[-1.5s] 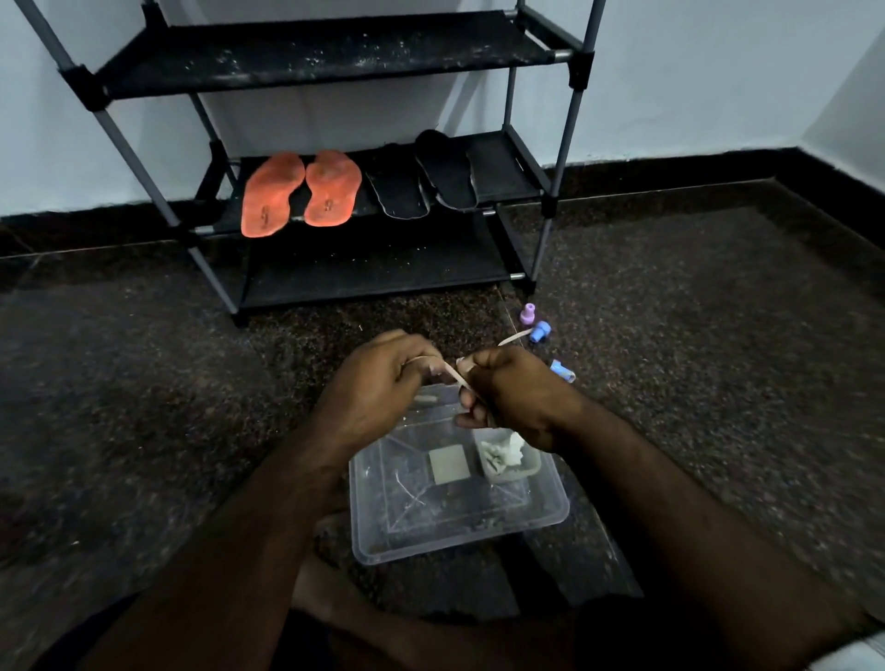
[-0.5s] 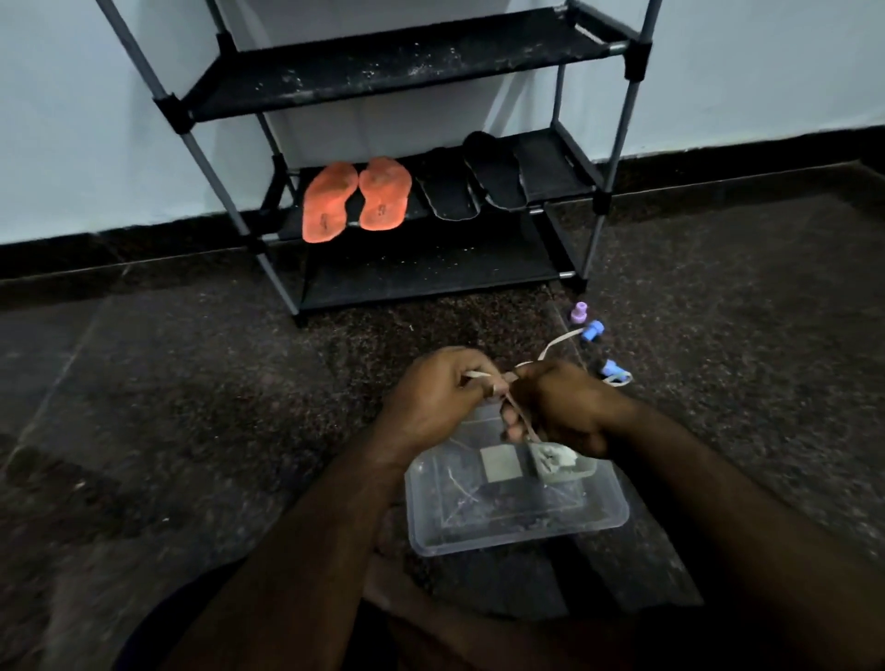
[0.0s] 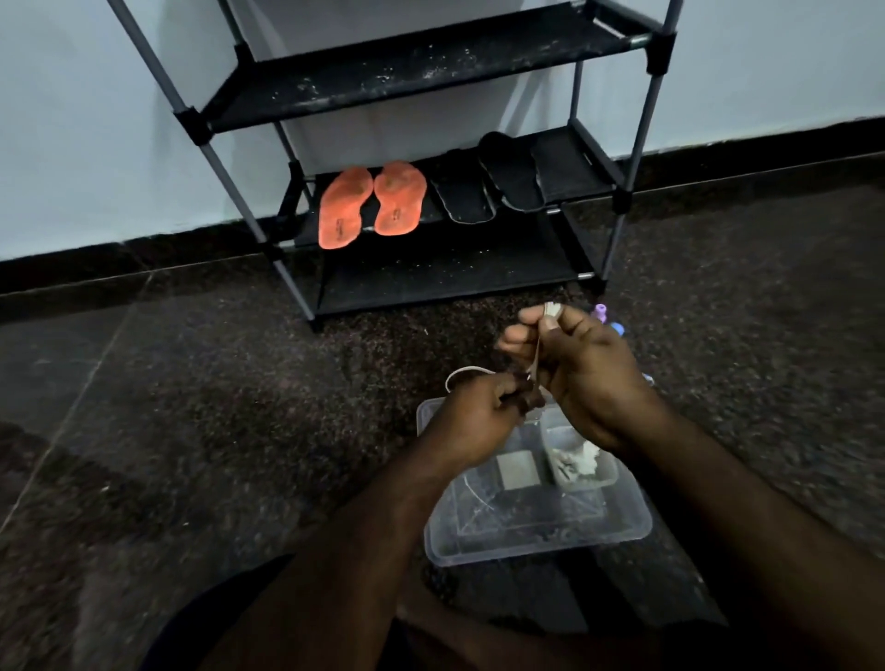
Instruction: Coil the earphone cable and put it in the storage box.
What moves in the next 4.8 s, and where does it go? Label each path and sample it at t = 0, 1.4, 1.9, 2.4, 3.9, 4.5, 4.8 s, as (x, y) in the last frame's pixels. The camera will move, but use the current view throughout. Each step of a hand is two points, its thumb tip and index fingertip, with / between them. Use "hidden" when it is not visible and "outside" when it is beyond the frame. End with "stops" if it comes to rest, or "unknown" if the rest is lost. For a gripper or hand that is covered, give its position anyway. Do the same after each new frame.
white flat cable: (536, 357) (542, 401) (552, 326) (545, 394) (552, 408) (523, 391) (517, 375)
left hand: (532, 397)/(534, 406) (518, 364)/(524, 367) (541, 396)/(536, 416) (500, 364)/(518, 370) (522, 371)/(542, 373) (500, 354)/(510, 352) (488, 360)/(497, 356)
right hand: (541, 321)/(520, 320) (526, 353)/(511, 407) (540, 331)/(535, 343) (522, 349)/(514, 392) (530, 337)/(547, 387) (520, 357)/(515, 349) (526, 364)/(522, 357)

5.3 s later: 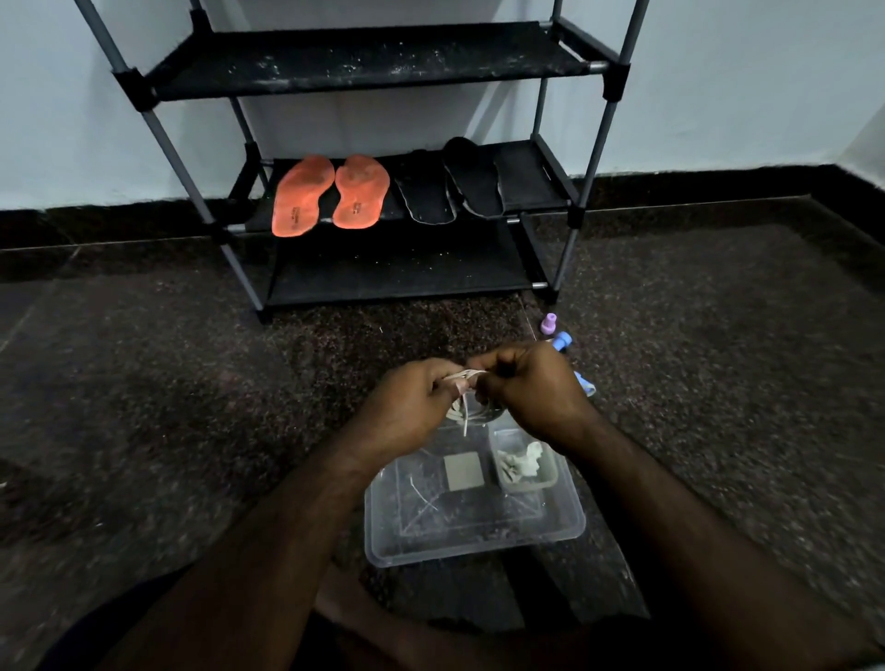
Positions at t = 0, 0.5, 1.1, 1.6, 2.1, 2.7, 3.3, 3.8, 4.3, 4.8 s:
white flat cable: (467, 396) (464, 389) (412, 412) (369, 433) (364, 433) (375, 431) (394, 419) (395, 417) (409, 436) (409, 436)
left hand: (464, 376)/(471, 386) (447, 379)/(465, 370) (421, 394)/(431, 390) (378, 418)/(366, 404) (362, 415)/(363, 399) (379, 424)/(388, 413) (402, 423)/(394, 414) (394, 431)/(387, 421) (428, 416)/(417, 411) (416, 406)/(420, 407)
right hand: (476, 380)/(468, 371) (482, 382)/(471, 369) (461, 396)/(457, 392) (427, 432)/(427, 431) (422, 426)/(427, 422) (408, 442)/(409, 439) (416, 443)/(423, 436) (419, 452)/(419, 429) (525, 362)/(522, 365) (557, 394)/(556, 393)

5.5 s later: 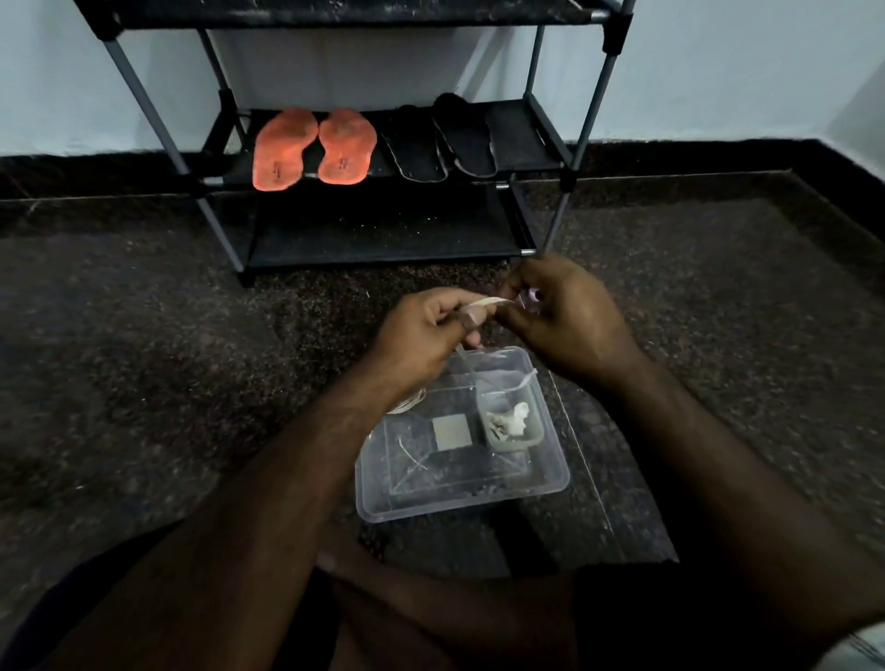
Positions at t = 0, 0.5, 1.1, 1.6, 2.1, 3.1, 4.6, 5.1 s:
white flat cable: (487, 302) (449, 283) (467, 287) (536, 284) (487, 319) (492, 327) (480, 338) (499, 341)
left hand: (474, 310)/(488, 307) (384, 271)/(380, 255) (433, 259)/(446, 274) (511, 321)/(525, 344) (472, 296)/(479, 305) (468, 288)/(481, 301) (485, 333)/(478, 346) (483, 314)/(493, 335)
right hand: (493, 305)/(506, 303) (540, 275)/(532, 299) (495, 309)/(478, 329) (562, 212)/(546, 196) (500, 315)/(484, 331) (490, 308)/(468, 336) (485, 297)/(482, 358) (485, 293)/(477, 345)

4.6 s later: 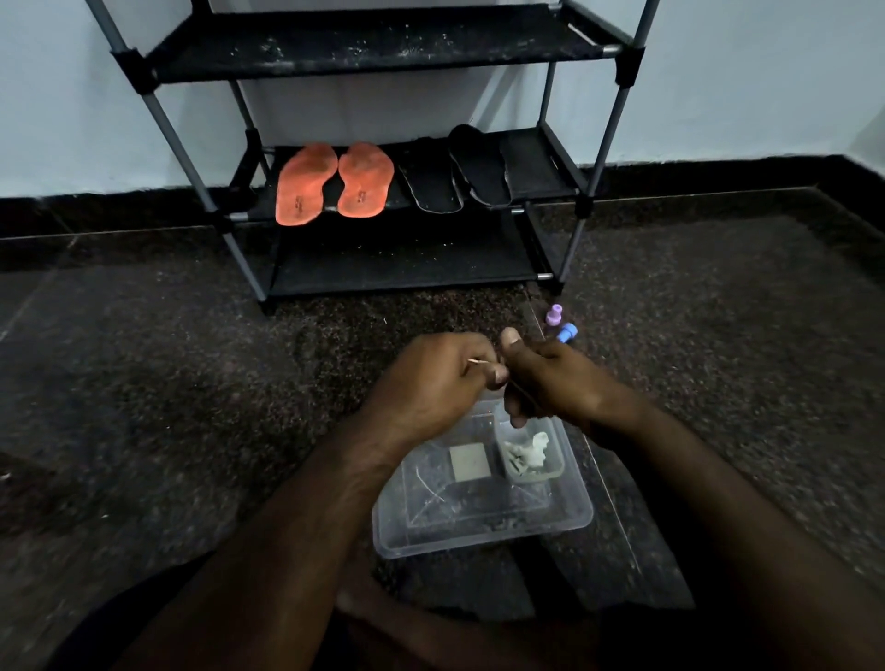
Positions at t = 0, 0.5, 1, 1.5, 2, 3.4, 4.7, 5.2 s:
white flat cable: (498, 368) (517, 372) (531, 382) (510, 354) (496, 355) (435, 432) (420, 490) (422, 494)
left hand: (503, 366)/(496, 379) (500, 347)/(510, 369) (491, 355)/(512, 342) (476, 332)/(490, 317) (475, 331)/(479, 308) (422, 363)/(412, 387) (409, 455)/(405, 444) (409, 449)/(405, 441)
right hand: (502, 330)/(500, 391) (503, 327)/(494, 379) (514, 314)/(505, 372) (507, 330)/(487, 332) (508, 343)/(498, 329) (462, 429)/(458, 426) (435, 467)/(433, 456) (435, 470)/(435, 456)

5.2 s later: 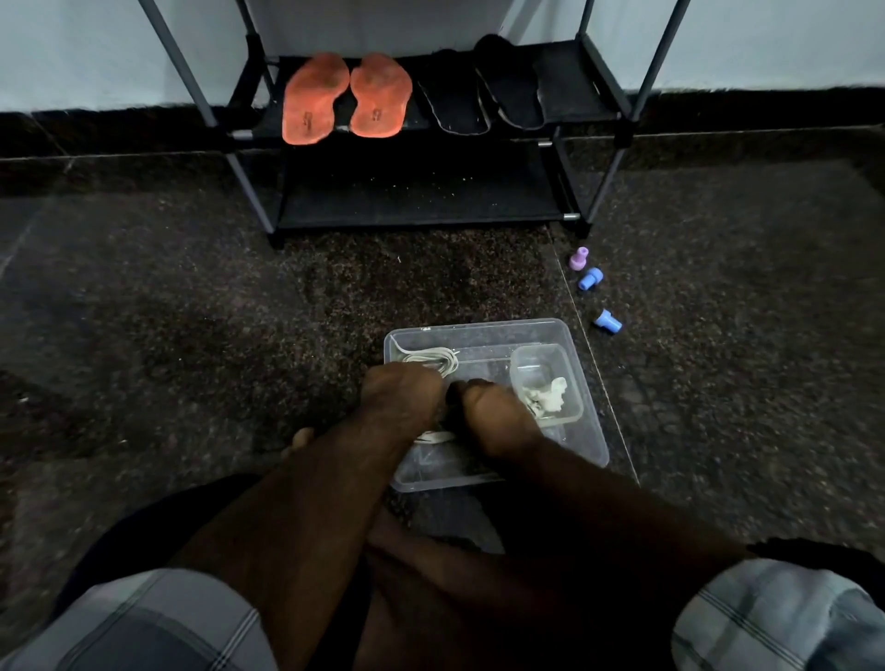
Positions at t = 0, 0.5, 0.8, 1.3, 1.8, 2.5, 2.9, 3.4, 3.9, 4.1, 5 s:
white flat cable: (436, 434) (434, 439) (451, 424) stops
small purple plastic cap: (578, 259) (578, 259) (578, 259) (578, 259) (578, 259) (578, 259) (578, 259) (575, 261) (494, 312) (469, 325) (427, 318)
small blue plastic cap: (590, 279) (590, 279) (590, 279) (590, 279) (590, 279) (591, 276) hidden hidden hidden (535, 292) (495, 362)
small blue plastic cap: (607, 322) (607, 322) (607, 322) (607, 322) (607, 322) hidden hidden hidden hidden (563, 291) hidden
left hand: (423, 390)/(419, 381) (424, 392)/(418, 382) (424, 373)/(413, 369) (386, 404)/(373, 396) (417, 343)/(401, 344) (459, 318)/(461, 319) (457, 314)/(458, 316) (457, 314)/(460, 317) (497, 273)/(513, 303) (486, 284)/(495, 315) (438, 312)/(442, 323)
right hand: (449, 411)/(450, 397) (446, 425)/(441, 420) (468, 383)/(456, 378) (554, 345)/(547, 339) (621, 331)/(627, 335) (595, 279)/(611, 274) (574, 261)/(583, 278) (574, 263)/(575, 259) (498, 318)/(497, 300) (520, 306)/(551, 292) (504, 353)/(500, 344)

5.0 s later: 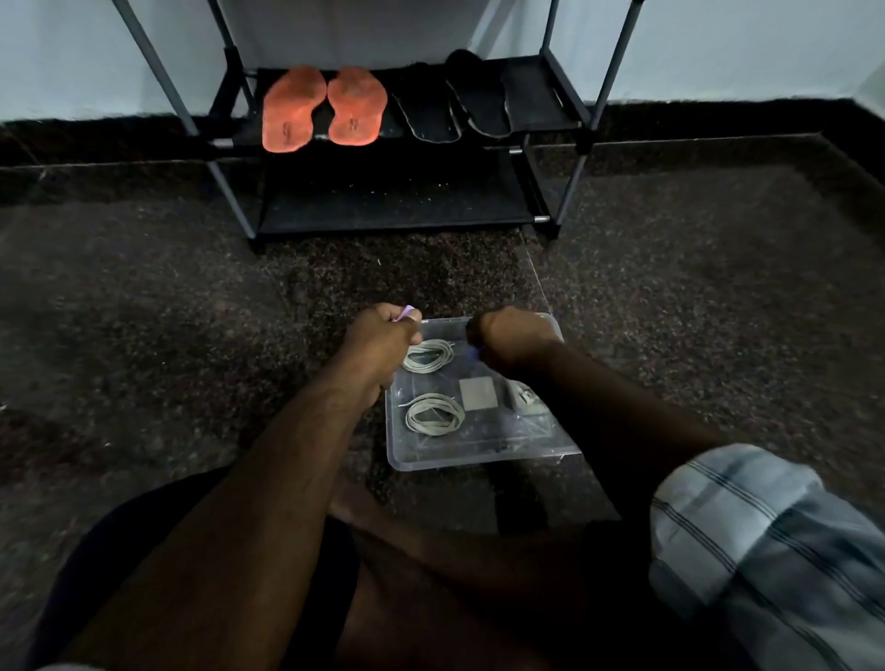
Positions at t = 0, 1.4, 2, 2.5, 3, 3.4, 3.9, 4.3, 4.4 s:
small purple plastic cap: (405, 313) (444, 322) (445, 323) (443, 328) (441, 330) (460, 344) (493, 346) (490, 354) (489, 356)
small blue plastic cap: hidden hidden (501, 343) (477, 346) stops
left hand: (415, 306)/(420, 317) (447, 318)/(445, 325) (449, 319)/(447, 327) (449, 324)/(446, 323) (450, 330)/(443, 328) (471, 353)/(453, 338) (460, 344)/(449, 339) stops
right hand: (479, 345)/(476, 337) (497, 367)/(486, 356) (507, 344)/(499, 338) (485, 340)/(477, 336) (494, 326)/(481, 322) (478, 339)/(475, 334) (496, 340)/(498, 328) (490, 351)/(493, 333) (489, 350)/(490, 335)

